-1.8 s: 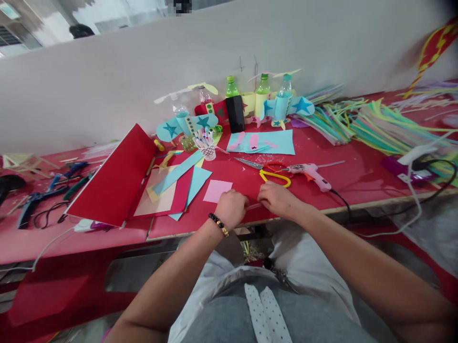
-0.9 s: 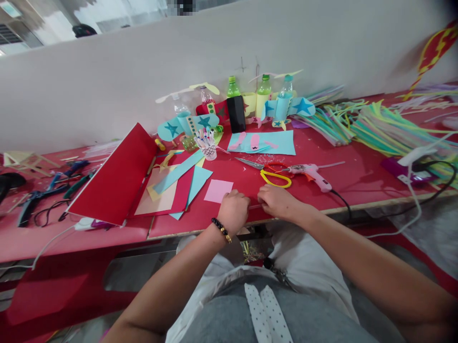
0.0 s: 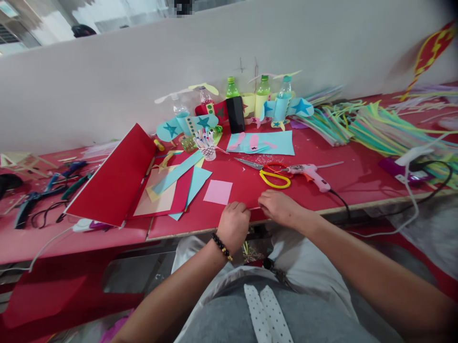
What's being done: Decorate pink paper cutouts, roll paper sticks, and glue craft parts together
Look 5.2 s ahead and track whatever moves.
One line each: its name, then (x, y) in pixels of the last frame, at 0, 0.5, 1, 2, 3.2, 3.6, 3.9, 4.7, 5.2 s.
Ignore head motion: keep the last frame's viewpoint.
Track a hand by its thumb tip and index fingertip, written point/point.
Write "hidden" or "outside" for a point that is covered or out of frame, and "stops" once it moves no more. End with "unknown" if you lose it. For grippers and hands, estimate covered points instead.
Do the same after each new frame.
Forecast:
thin rolled pink paper stick: (254, 208) (255, 208) (253, 208) (252, 209) (255, 218) (254, 223) (255, 225) stops
left hand: (249, 217)/(248, 218) (250, 220)/(251, 213) (244, 222)/(249, 211) (244, 217)/(249, 213) (253, 219)/(254, 218) (254, 224)/(253, 225) (254, 225)/(256, 227) (253, 234)/(256, 229) (248, 229)/(252, 231)
right hand: (263, 207)/(262, 209) (267, 213)/(258, 205) (262, 225)/(257, 208) (261, 224)/(257, 209) (266, 218)/(260, 218) (259, 223)/(257, 225) (260, 227)/(259, 231) stops

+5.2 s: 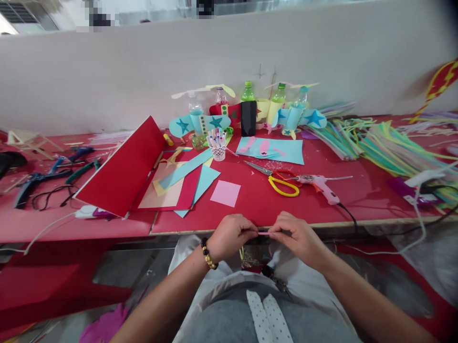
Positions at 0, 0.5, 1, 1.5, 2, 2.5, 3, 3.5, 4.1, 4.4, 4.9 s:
thin rolled pink paper stick: (263, 232) (240, 181) (233, 171) stops
pink paper square: (225, 193) (225, 193) (225, 193) (223, 192) (233, 170) (234, 175) (233, 173) (234, 175) stops
left hand: (257, 233)/(260, 236) (231, 186)/(233, 187) (226, 170)/(228, 173) (227, 184)/(226, 184) (232, 169)/(230, 171) (234, 168)/(235, 169) (233, 166)/(234, 168) (234, 169)/(235, 168) stops
right hand: (270, 232)/(271, 239) (282, 204)/(279, 201) (281, 206)/(278, 206) (247, 183)/(244, 181) (238, 172)/(238, 175) (239, 169)/(235, 165) (241, 170)/(235, 166) (240, 169)/(237, 168) stops

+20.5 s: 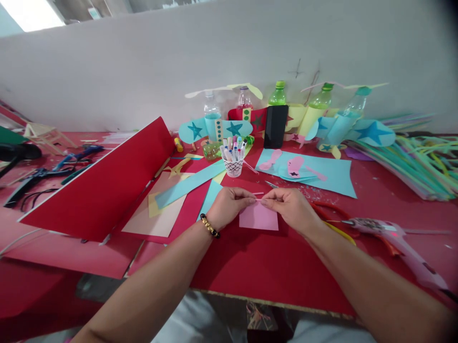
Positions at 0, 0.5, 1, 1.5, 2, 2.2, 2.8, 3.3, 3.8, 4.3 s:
left hand: (258, 200)/(257, 201) (256, 202)/(255, 197) (258, 203)/(257, 199) (258, 202)/(257, 201) (259, 204)/(256, 199) (258, 204)/(256, 201) (258, 205)/(257, 201) (258, 205)/(257, 205) (256, 209)/(256, 206) (256, 211)/(255, 208)
right hand: (262, 200)/(262, 205) (263, 202)/(260, 197) (262, 201)/(259, 201) (261, 201)/(258, 200) (261, 203)/(258, 199) (261, 202)/(259, 203) (261, 202)/(258, 201) (260, 205)/(257, 204) (261, 207)/(255, 209) (261, 209)/(257, 212)

